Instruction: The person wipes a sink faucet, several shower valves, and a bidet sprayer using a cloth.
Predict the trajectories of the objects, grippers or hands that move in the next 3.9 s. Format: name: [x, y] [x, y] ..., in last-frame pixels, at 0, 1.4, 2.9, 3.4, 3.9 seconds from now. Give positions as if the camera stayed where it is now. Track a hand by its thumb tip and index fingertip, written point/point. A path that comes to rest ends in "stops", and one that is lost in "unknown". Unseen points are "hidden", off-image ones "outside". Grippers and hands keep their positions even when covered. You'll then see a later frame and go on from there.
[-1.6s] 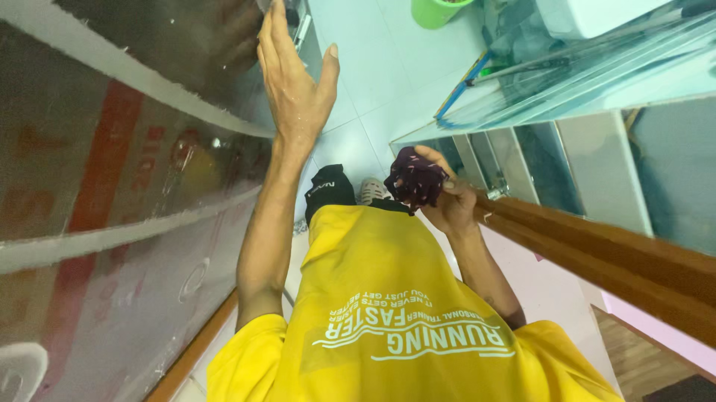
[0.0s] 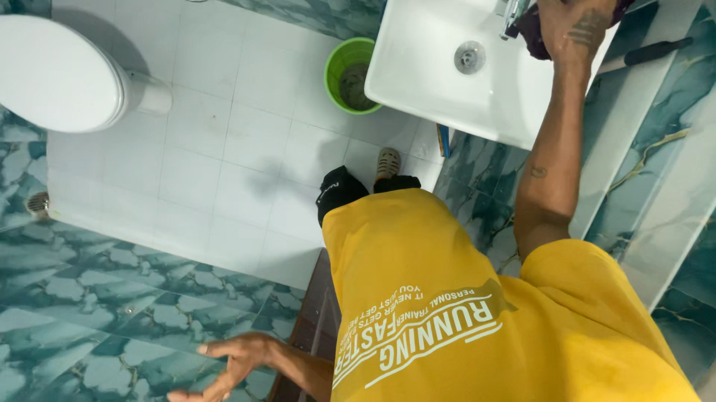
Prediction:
dark maroon patterned cloth: [535, 31] [535, 100] [473, 98] [463, 110] [463, 109]
right hand: outside [567, 78]/[570, 68] [492, 84]/[483, 81] [483, 85]/[478, 76] [481, 90]/[475, 84]

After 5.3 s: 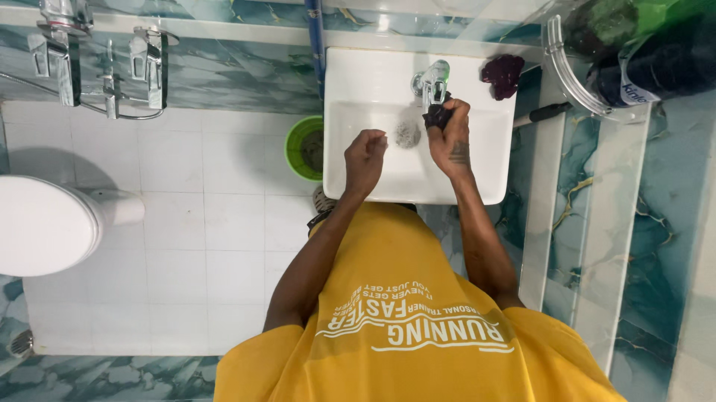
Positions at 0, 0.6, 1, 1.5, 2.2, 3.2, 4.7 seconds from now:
dark maroon patterned cloth: [437, 114] [438, 120] [425, 110] [421, 111] [421, 74] [425, 112] [441, 102]
left hand: [384, 139]/[384, 134] [420, 140]/[414, 121] [416, 143]/[417, 113] [419, 117]/[421, 104] [427, 72]/[421, 54] [438, 129]/[427, 91] [374, 154]/[371, 144]
right hand: [436, 117]/[450, 103] [427, 126]/[439, 106] [420, 132]/[420, 108] [421, 132]/[425, 101] [459, 180]/[466, 158] [424, 120]/[438, 89] [448, 100]/[439, 98]

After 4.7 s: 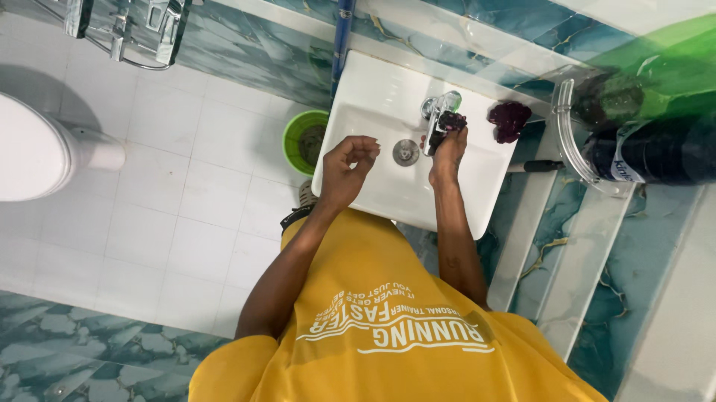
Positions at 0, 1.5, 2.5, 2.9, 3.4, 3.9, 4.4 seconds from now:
dark maroon patterned cloth: [447, 125] [358, 175] outside [201, 30] [193, 44] [182, 0] [182, 19]
left hand: [373, 153]/[373, 143] [349, 176]/[350, 157] [84, 159]/[96, 146] [21, 72]/[13, 56] outside outside [86, 8]/outside
right hand: [455, 124]/[447, 120] [352, 184]/[357, 148] outside [181, 28]/[217, 17] [227, 41]/[197, 19] [159, 30]/[151, 2] [182, 46]/[179, 13]

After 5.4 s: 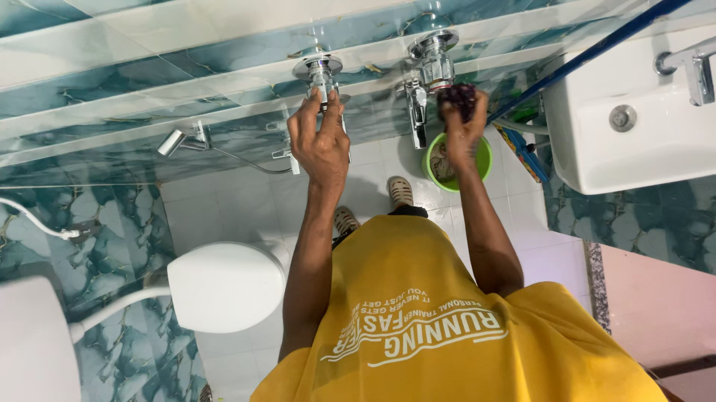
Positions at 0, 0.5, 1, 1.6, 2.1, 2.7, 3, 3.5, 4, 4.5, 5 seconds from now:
dark maroon patterned cloth: [459, 100] [420, 114] [409, 97] [432, 139] [396, 111] [419, 128] [414, 118] [407, 137] [396, 126] [387, 89] [422, 93]
right hand: [449, 103]/[458, 92] [418, 126]/[421, 106] [412, 113]/[414, 94] [430, 142]/[430, 126] [423, 108]/[406, 103] [426, 129]/[424, 109] [405, 120]/[419, 103] [409, 148]/[401, 136] [397, 138]/[390, 126] [398, 101]/[389, 88] [436, 97]/[439, 94]

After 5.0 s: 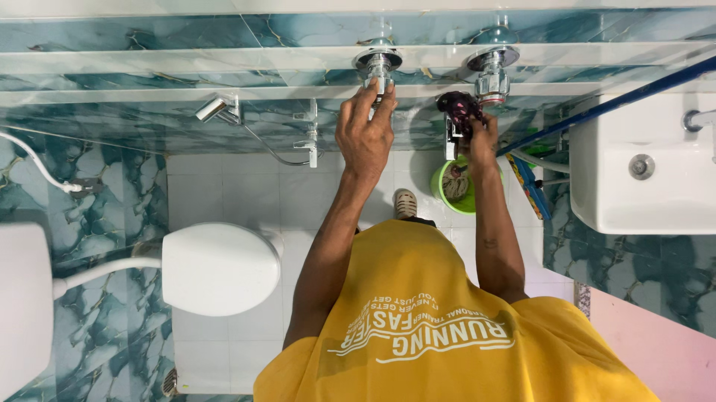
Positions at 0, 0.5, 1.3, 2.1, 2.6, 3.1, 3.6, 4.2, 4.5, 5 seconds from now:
dark maroon patterned cloth: [460, 109] [453, 110] [469, 150] [433, 117] [406, 143] [393, 121] [390, 121] [388, 118] [389, 120] hidden
left hand: [393, 105]/[393, 87] [393, 105]/[394, 87] [391, 105]/[392, 89] [394, 106]/[394, 89] [394, 105]/[395, 87] [389, 113]/[400, 91] [382, 110]/[395, 88] [380, 112]/[395, 88] [383, 112]/[396, 87] [388, 114]/[398, 91]
right hand: [473, 116]/[476, 114] [459, 105]/[460, 109] [480, 143]/[469, 143] [449, 119]/[434, 111] [423, 127]/[400, 129] [393, 109]/[384, 103] [396, 114]/[381, 107] [390, 109]/[386, 106] [390, 115]/[383, 101] [377, 127]/[368, 117]

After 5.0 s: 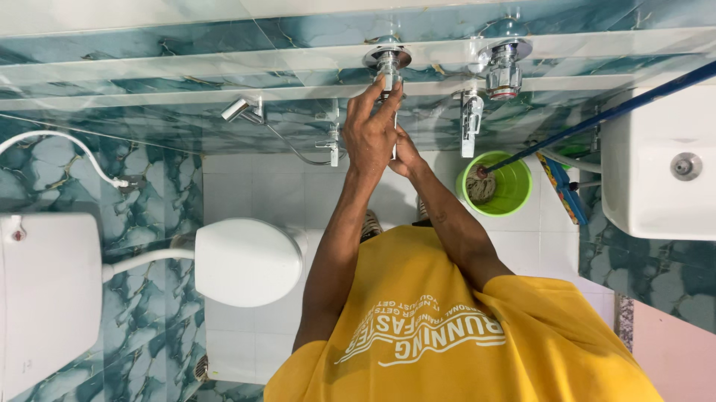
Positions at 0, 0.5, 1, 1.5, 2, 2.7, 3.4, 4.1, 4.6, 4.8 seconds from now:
left hand: [394, 110]/[402, 86] [397, 114]/[410, 92] [401, 120]/[409, 102] [398, 121]/[410, 103] [398, 118]/[410, 99] [398, 116]/[409, 97] [394, 114]/[405, 94] stops
right hand: [390, 126]/[382, 116] [358, 156]/[353, 153] [352, 124]/[351, 119] [363, 133]/[355, 128] [394, 144]/[413, 113] [395, 125]/[391, 111] [409, 146]/[393, 133] [405, 137]/[402, 118] [382, 169]/[376, 158] [362, 158]/[360, 146]

